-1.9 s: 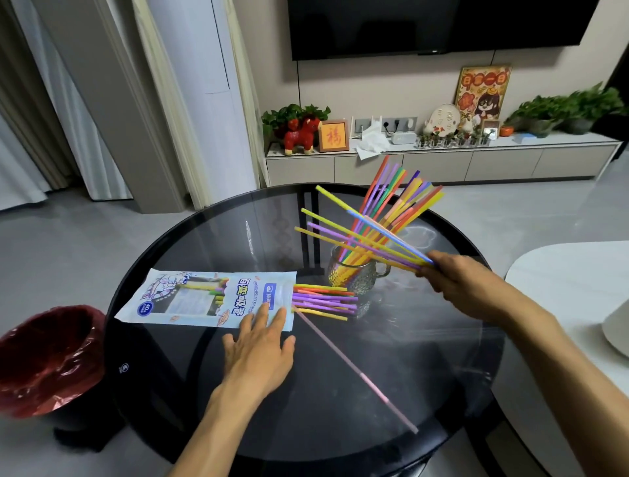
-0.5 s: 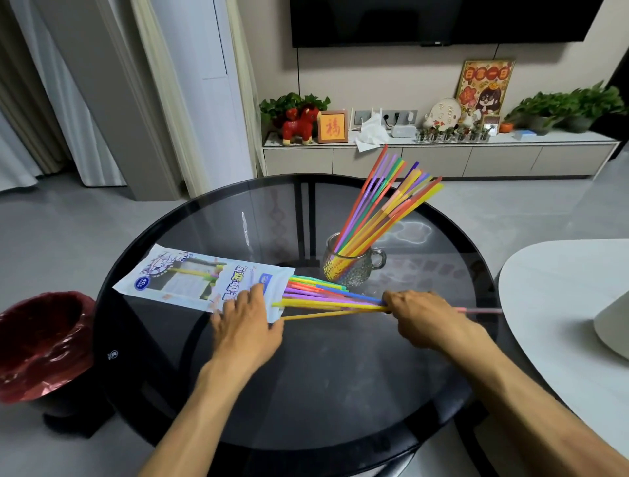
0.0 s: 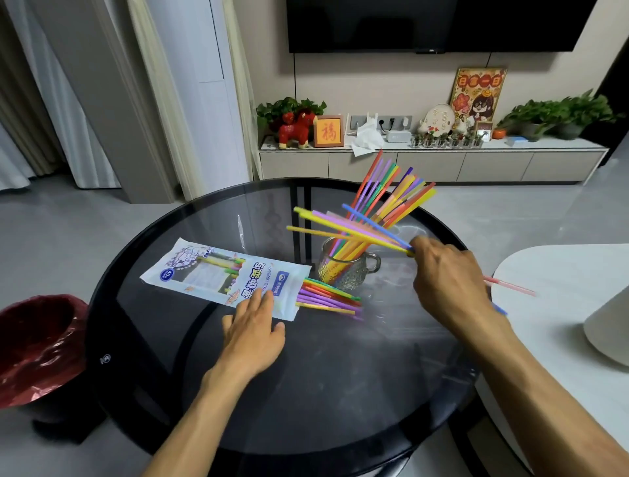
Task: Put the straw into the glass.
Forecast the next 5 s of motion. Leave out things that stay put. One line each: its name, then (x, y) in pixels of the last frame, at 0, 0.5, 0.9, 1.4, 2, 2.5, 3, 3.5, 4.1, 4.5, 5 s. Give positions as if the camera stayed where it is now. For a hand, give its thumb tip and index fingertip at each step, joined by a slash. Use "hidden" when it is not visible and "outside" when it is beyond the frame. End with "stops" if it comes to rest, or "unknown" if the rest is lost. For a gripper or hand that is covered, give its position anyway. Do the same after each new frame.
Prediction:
light blue plastic straw wrapper: (228, 278) (228, 278) (228, 278) (228, 278) (228, 278) (228, 278) (228, 278) (228, 278) (228, 278) (217, 299) (216, 299)
bunch of yellow, purple, blue and pink straws: (383, 241) (307, 314) (287, 302) (286, 349) (292, 252) (328, 266) (346, 254) (387, 208) hidden hidden hidden
bunch of purple and yellow straws: hidden hidden hidden hidden hidden hidden hidden (326, 311) (326, 311) (311, 315) (320, 311)
left hand: (275, 313)/(266, 285) (295, 314)/(303, 301) (287, 302)/(286, 306) (291, 345)/(287, 335) (305, 288)/(308, 280) (325, 331)/(332, 341) (320, 322)/(324, 299) (288, 298)/(293, 280) (295, 320)/(286, 288) (297, 335)/(292, 300) (301, 333)/(294, 298)
right hand: (430, 260)/(420, 256) (333, 294)/(323, 283) (322, 307)/(331, 308) (309, 343)/(316, 355) (306, 277)/(304, 247) (314, 285)/(307, 286) (334, 257)/(331, 256) (374, 205)/(372, 208) (354, 285)/(363, 298) (317, 320)/(319, 309) (342, 341)/(341, 325)

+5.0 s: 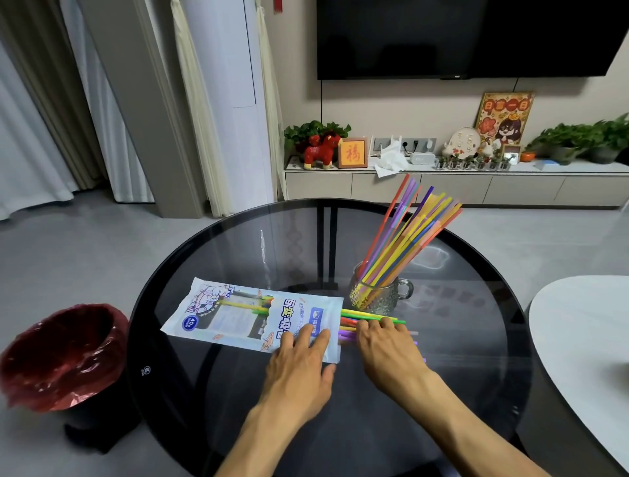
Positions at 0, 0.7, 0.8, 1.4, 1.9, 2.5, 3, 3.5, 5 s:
bunch of purple and yellow straws: (352, 334) (439, 303) (435, 287) (313, 265) (372, 300) (407, 248) hidden hidden hidden
bunch of green, pink and yellow straws: hidden hidden hidden hidden hidden hidden (345, 327) (342, 324) (417, 302)
left hand: (334, 356)/(327, 320) (327, 350)/(311, 316) (324, 335)/(313, 311) (325, 289)/(341, 299) (359, 348)/(357, 366) (326, 350)/(310, 313) (326, 355)/(311, 315) (326, 358)/(313, 317) (327, 353)/(310, 317)
right hand: (375, 367)/(373, 350) (472, 317)/(473, 330) (467, 309)/(469, 322) (385, 277)/(396, 237) (361, 315)/(353, 314) (407, 235)/(403, 240) (359, 332)/(369, 326) (355, 337)/(356, 325) (479, 324)/(478, 341)

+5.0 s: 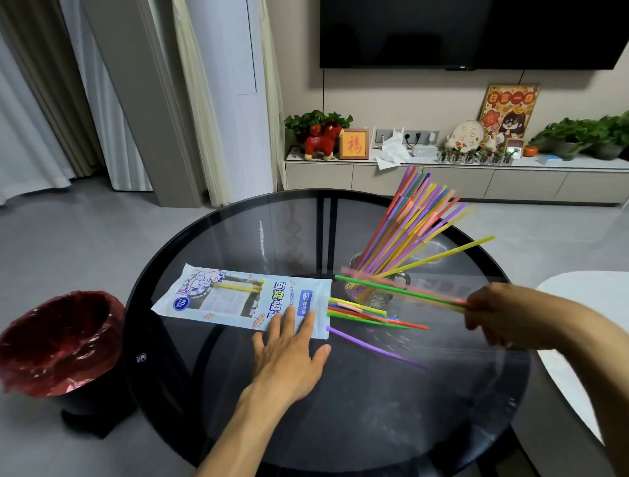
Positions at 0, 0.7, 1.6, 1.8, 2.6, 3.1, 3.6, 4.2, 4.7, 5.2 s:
bunch of green, pink and yellow straws: (418, 293) (345, 249) (419, 256) (465, 228) (424, 231) (411, 228) hidden hidden hidden hidden
bunch of green, red, purple and blue straws: hidden (376, 327) (376, 327) (376, 327) (376, 327) (376, 327) (376, 327) (362, 348) (388, 322) (417, 285)
left hand: (325, 343)/(308, 308) (312, 280)/(327, 284) (348, 327)/(355, 312) (332, 316)/(341, 307) (396, 287)/(373, 241) (394, 289)/(363, 238) (323, 346)/(300, 301) (311, 361)/(298, 303) (318, 336)/(298, 285) (338, 295)/(323, 243)
right hand: (480, 316)/(478, 333) (423, 242)/(432, 206) (419, 246)/(412, 242) (466, 215)/(461, 215) (380, 235)/(388, 245) (374, 238)/(389, 231) (384, 359)/(393, 327) (343, 346)/(344, 349) (380, 317)/(373, 314) (411, 289)/(392, 283)

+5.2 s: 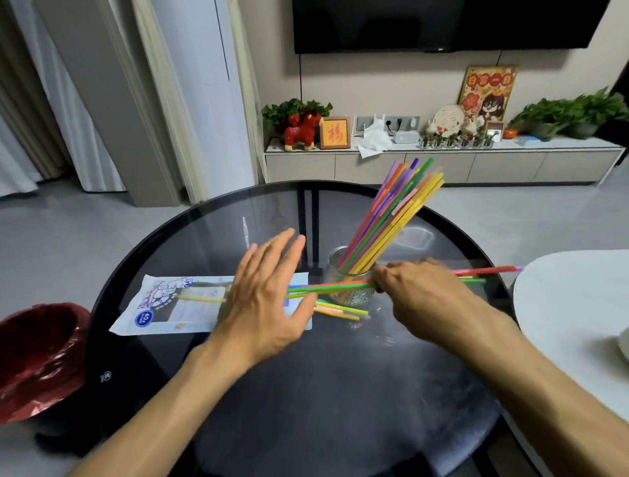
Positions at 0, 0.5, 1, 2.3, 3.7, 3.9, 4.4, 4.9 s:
light blue plastic straw wrapper: (211, 304) (211, 304) (211, 304) (211, 304) (211, 304) (211, 304) (211, 304) (154, 319)
bunch of green, red, purple and blue straws: (398, 281) (317, 212) (343, 272) (412, 210) hidden hidden hidden hidden
bunch of yellow and teal straws: (332, 310) (332, 310) (332, 310) (332, 310) (318, 320) (327, 318) (352, 312) (373, 252)
left hand: (315, 296)/(297, 240) (310, 265)/(320, 281) (333, 334)/(345, 343) (290, 306)/(301, 301) (284, 365)/(291, 318) (282, 360)/(289, 313) (269, 366)/(276, 281) (228, 330)/(235, 291)
right hand: (393, 285)/(374, 279) (371, 238)/(363, 227) (336, 276)/(323, 261) (397, 198)/(393, 204) (318, 324)/(315, 313) (331, 324)/(325, 318) (383, 328)/(387, 340) (372, 276)/(378, 288)

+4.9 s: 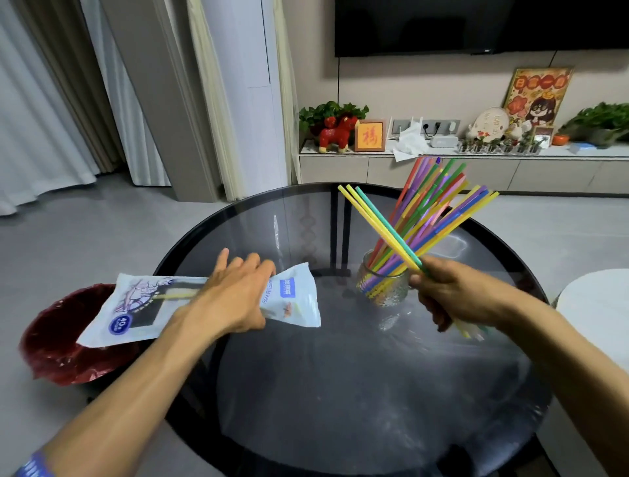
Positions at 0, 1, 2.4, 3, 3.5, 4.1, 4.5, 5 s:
light blue plastic straw wrapper: (201, 303) (217, 260) (267, 302) stops
bunch of yellow and teal straws: (408, 256) (367, 260) (389, 273) (342, 233) (375, 274) (494, 221) (450, 234) hidden
glass mug with handle: (384, 279) (384, 279) (384, 279) (384, 279) (384, 279) (384, 279) (408, 290) (409, 294)
left hand: (265, 320)/(272, 284) (278, 309)/(291, 263) (323, 300)/(315, 264) (314, 268)/(324, 275) (363, 326)/(369, 346) (401, 296)/(369, 242) (426, 303)/(388, 254) (434, 301)/(401, 258)
right hand: (407, 279)/(412, 291) (376, 290)/(367, 298) (414, 278)/(404, 275) (417, 231)/(408, 213) (372, 277)/(359, 272) (493, 209)/(488, 212) (442, 228)/(433, 228) (402, 246)/(408, 231)

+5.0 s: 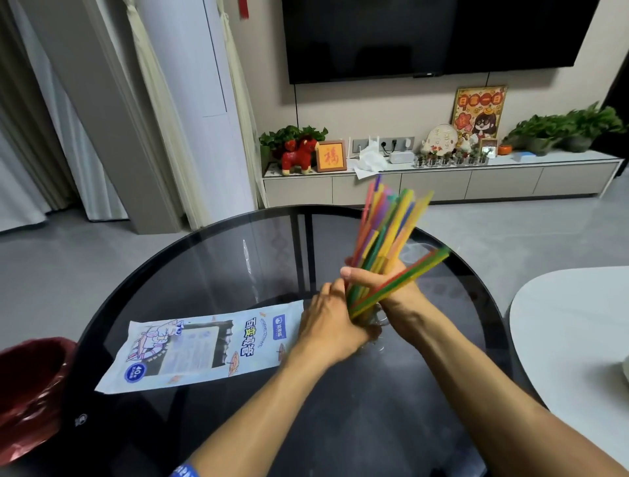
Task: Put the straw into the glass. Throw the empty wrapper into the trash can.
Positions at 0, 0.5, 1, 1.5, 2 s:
light blue plastic straw wrapper: (203, 346) (203, 346) (203, 346) (198, 354) (56, 308)
glass mug with handle: (361, 321) (355, 331) (359, 331) (348, 324) (348, 324)
left hand: (383, 327)/(350, 283) (388, 303)/(367, 275) (384, 323)/(359, 276) (253, 374)/(246, 338) outside
right hand: (344, 273)/(351, 256) (375, 301)/(350, 270) (346, 265)/(373, 253) (356, 366)/(377, 355) (157, 422)/(169, 381)

